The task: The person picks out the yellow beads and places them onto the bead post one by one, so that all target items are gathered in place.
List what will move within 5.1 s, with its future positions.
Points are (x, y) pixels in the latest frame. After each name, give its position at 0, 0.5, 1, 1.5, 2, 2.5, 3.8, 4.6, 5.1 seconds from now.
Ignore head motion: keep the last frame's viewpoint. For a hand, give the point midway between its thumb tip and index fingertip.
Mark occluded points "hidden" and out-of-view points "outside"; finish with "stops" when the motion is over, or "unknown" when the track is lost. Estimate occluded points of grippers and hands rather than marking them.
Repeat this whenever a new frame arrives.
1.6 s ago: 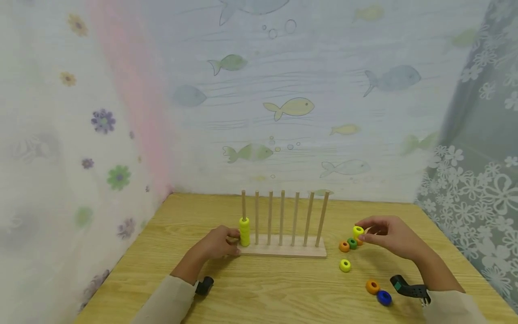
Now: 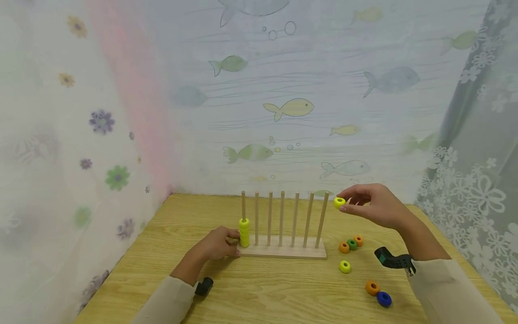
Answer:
yellow bead: (340, 202) (333, 195) (325, 191) (313, 188) (302, 187) (288, 186) (262, 187) (247, 189) (244, 190)
right hand: (336, 204) (331, 198) (322, 192) (311, 190) (299, 189) (286, 187) (260, 190) (248, 193) (245, 194)

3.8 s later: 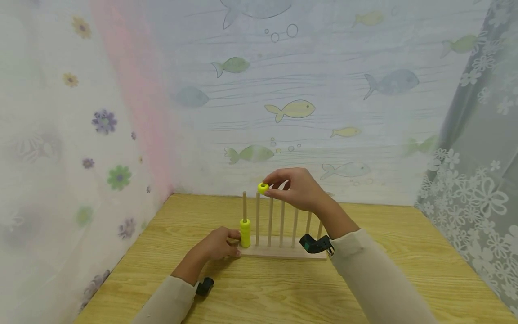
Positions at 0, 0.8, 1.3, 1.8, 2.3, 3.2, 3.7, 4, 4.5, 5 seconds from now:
yellow bead: (263, 188) (248, 189) (245, 190) (244, 192) (244, 195) (245, 222) stops
left hand: (241, 247) (241, 245) (242, 247) (241, 246) (241, 246) (241, 247) (241, 246) (240, 240) (240, 240) (243, 258)
right hand: (262, 190) (249, 194) (246, 195) (245, 196) (244, 197) (250, 196) (256, 197) (258, 195) (271, 195) (304, 211)

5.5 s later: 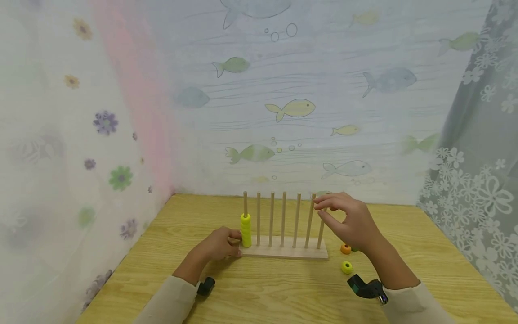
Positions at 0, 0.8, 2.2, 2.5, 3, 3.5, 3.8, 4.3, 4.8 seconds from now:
yellow bead: (346, 267) (346, 267) (346, 267) (346, 267) (346, 268) (346, 266) (345, 266) (343, 263) (341, 256)
right hand: (315, 212) (337, 231) (343, 265) (343, 267) (344, 268) (343, 267) (343, 267) (341, 263) (340, 257)

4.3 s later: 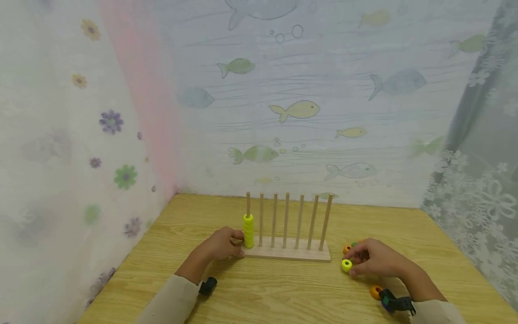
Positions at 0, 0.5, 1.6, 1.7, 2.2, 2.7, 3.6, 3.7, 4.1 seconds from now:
yellow bead: (346, 265) (345, 258) (341, 227) (340, 224) (334, 211) (324, 202) (296, 192) (292, 191) (280, 188)
right hand: (344, 265) (343, 259) (337, 230) (337, 227) (332, 215) (321, 207) (292, 195) (289, 194) (279, 191)

